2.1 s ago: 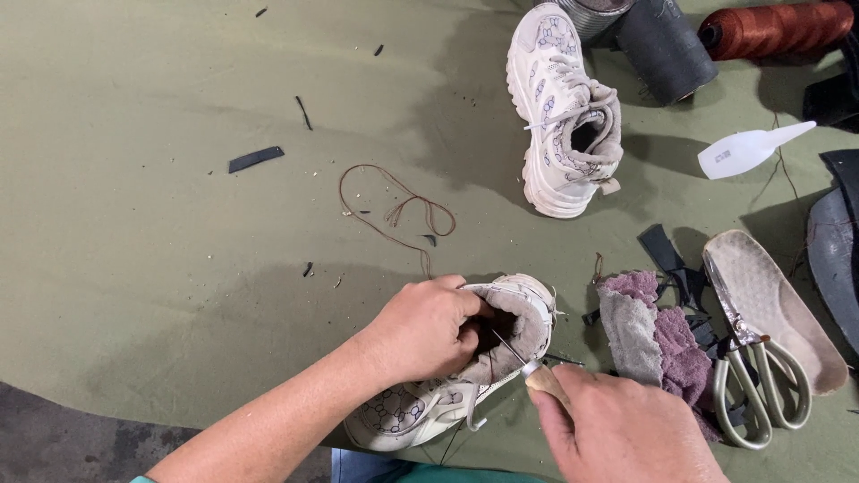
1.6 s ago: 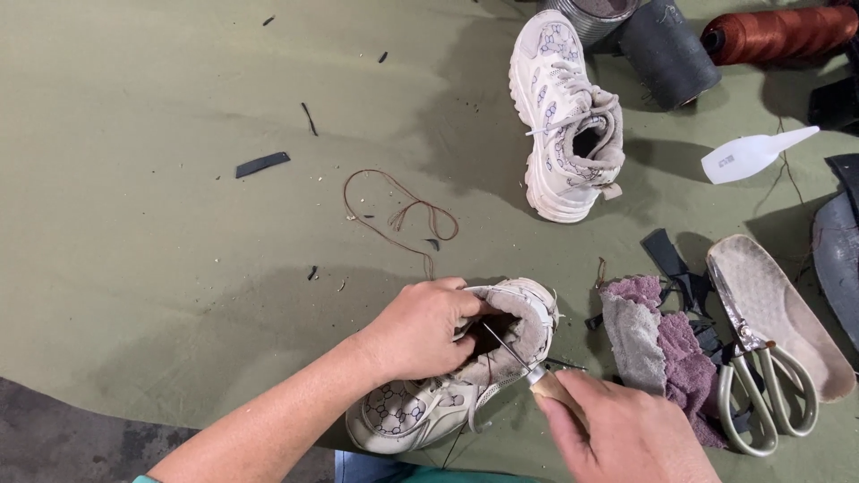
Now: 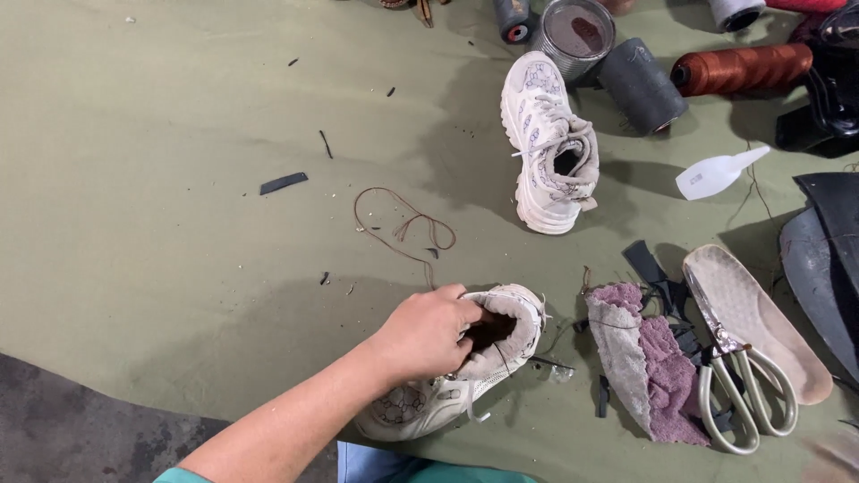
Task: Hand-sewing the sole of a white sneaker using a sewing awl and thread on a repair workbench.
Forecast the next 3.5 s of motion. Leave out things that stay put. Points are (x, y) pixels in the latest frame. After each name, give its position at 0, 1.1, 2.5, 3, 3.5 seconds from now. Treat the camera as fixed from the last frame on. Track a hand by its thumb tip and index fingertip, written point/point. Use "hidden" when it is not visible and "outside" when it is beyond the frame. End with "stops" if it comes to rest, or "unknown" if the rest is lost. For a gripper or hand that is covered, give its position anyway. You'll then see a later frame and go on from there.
white sneaker with brown stitching: (459, 378) (519, 348) (484, 421) stops
long brown sewing thread: (403, 235) (453, 242) (462, 300) (460, 305) (509, 320)
left hand: (463, 339)/(470, 329) (497, 391)/(500, 379) outside/(532, 482) outside outside/(542, 465)
right hand: (771, 441)/(773, 412) (672, 406)/(665, 381) (538, 412)/(537, 424) (546, 424)/(534, 421) outside

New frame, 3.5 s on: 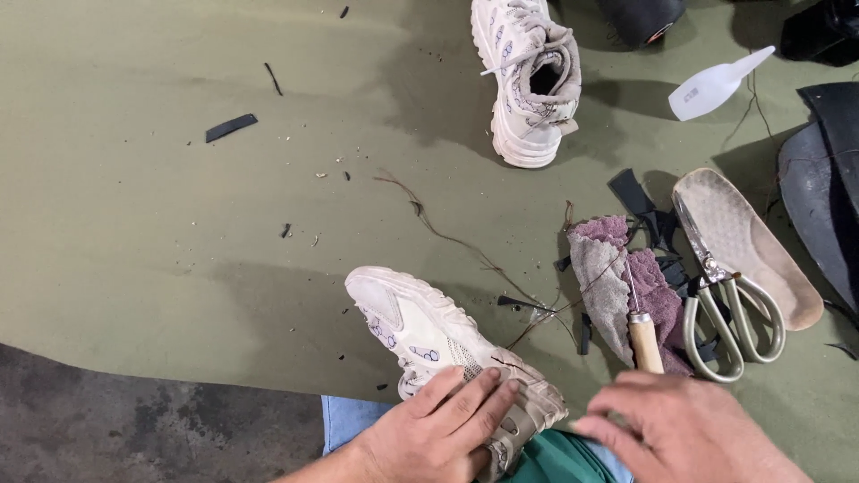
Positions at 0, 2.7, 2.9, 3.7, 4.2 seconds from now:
white sneaker with brown stitching: (450, 356) (446, 345) (419, 319) (476, 343) (433, 322)
long brown sewing thread: (470, 251) hidden hidden (515, 300) (524, 216)
left hand: (492, 436)/(511, 399) (493, 392)/(481, 420) (482, 348)/(483, 351) (502, 308)/(510, 314) (565, 398)/(582, 369)

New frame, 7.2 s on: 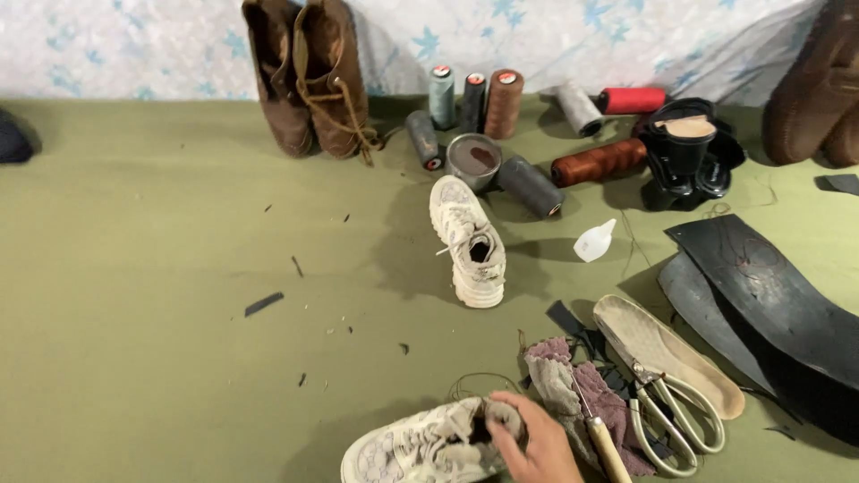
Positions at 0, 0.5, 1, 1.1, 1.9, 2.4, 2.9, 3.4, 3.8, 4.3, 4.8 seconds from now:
white sneaker with brown stitching: (436, 443) (471, 408) (463, 434) (474, 398) (442, 396) (462, 375) (444, 361) (451, 359) (452, 358) (451, 395) (450, 396)
long brown sewing thread: hidden (523, 356) (524, 400) (522, 380) (475, 347) stops
right hand: (492, 419)/(491, 394) (584, 359)/(572, 357) outside/(831, 472) (751, 452)/(730, 445) (502, 445)/(508, 379) (492, 435)/(504, 363) (509, 416)/(490, 352) (509, 401)/(488, 348) (505, 402)/(488, 349) (588, 451)/(607, 418) (589, 443)/(597, 419)

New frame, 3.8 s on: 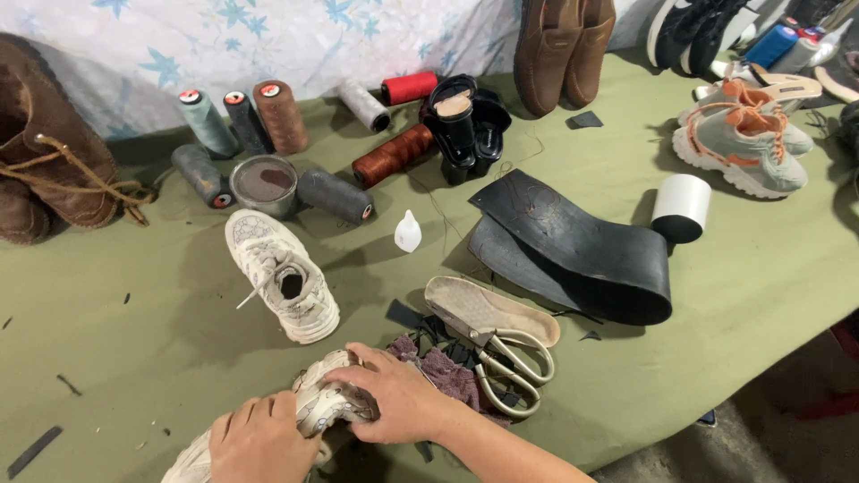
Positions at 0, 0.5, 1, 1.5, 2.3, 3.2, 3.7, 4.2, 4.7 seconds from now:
white sneaker with brown stitching: (295, 405) (291, 454) (294, 452) (301, 445) (286, 476) (273, 461) (273, 446) (281, 441) (271, 415)
wooden-handled sewing awl: hidden (451, 408) (459, 401) (480, 397) (475, 392) (466, 405) (475, 411) (445, 454) (394, 463)
long brown sewing thread: (274, 405) (274, 405) (274, 405) (423, 429) (385, 406) (398, 469) (424, 452) (401, 471) (338, 439)
left hand: (310, 432)/(282, 415) (281, 453)/(296, 453) (300, 459)/(311, 450) (303, 455)/(308, 448) outside outside/(270, 457) (258, 471)/(260, 445) (289, 467)/(290, 422) (280, 426)/(280, 381)
right hand: (355, 429)/(327, 380) (457, 426)/(465, 386) (458, 417)/(462, 389) (488, 385)/(465, 379) (477, 417)/(471, 369) (463, 435)/(457, 377) (471, 435)/(461, 385) outside/(430, 437) (400, 481)/(390, 445)

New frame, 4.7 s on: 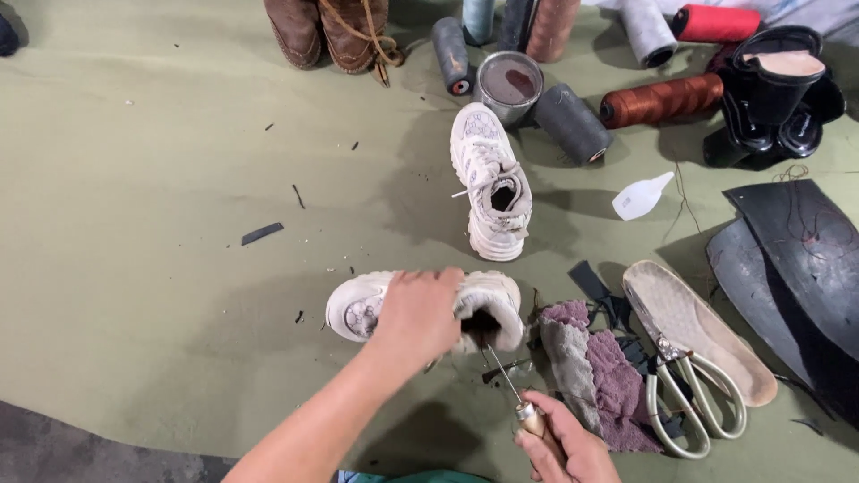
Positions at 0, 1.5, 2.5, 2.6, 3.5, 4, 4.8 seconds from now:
white sneaker with brown stitching: (436, 309) (459, 328) (428, 339) stops
wooden-handled sewing awl: (530, 417) (580, 330) (521, 398) (516, 391) (626, 380) (699, 415) (514, 347)
long brown sewing thread: (503, 369) hidden (503, 363) (498, 363) (529, 288) stops
left hand: (440, 323)/(454, 285) (484, 340)/(472, 317) (430, 311)/(432, 301) (425, 316)/(418, 307) (439, 312)/(445, 288) (444, 293)/(443, 291) (431, 313)/(428, 299)
right hand: (523, 434)/(520, 396) (532, 350)/(576, 292) (522, 423)/(521, 387) (519, 418)/(520, 381) (611, 416)/(630, 361) (698, 446)/(692, 394) (517, 367)/(519, 339)

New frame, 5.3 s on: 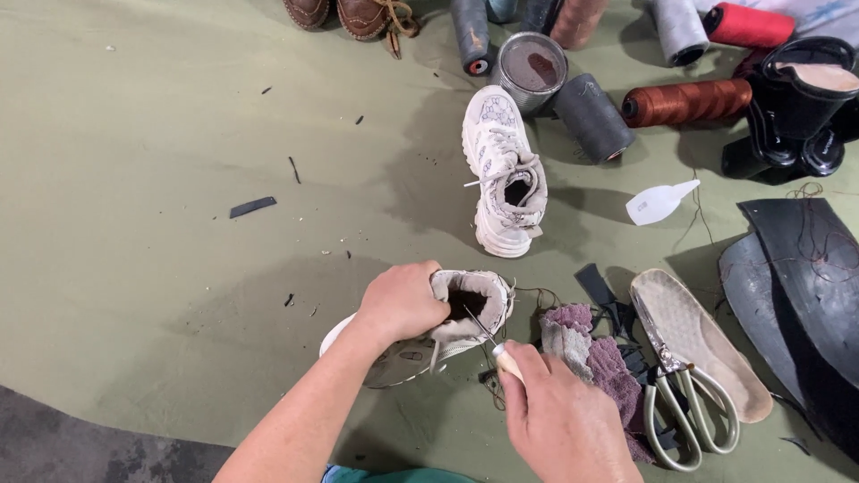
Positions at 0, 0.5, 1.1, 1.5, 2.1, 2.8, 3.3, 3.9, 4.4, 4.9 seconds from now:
wooden-handled sewing awl: (505, 358) (503, 356) (491, 344) (491, 346) (487, 345) (484, 341) stops
right hand: (507, 377)/(509, 352) (506, 378)/(514, 351) (497, 361)/(505, 353) (497, 359)/(502, 348) (490, 360)/(504, 358) (490, 363)/(498, 337) stops

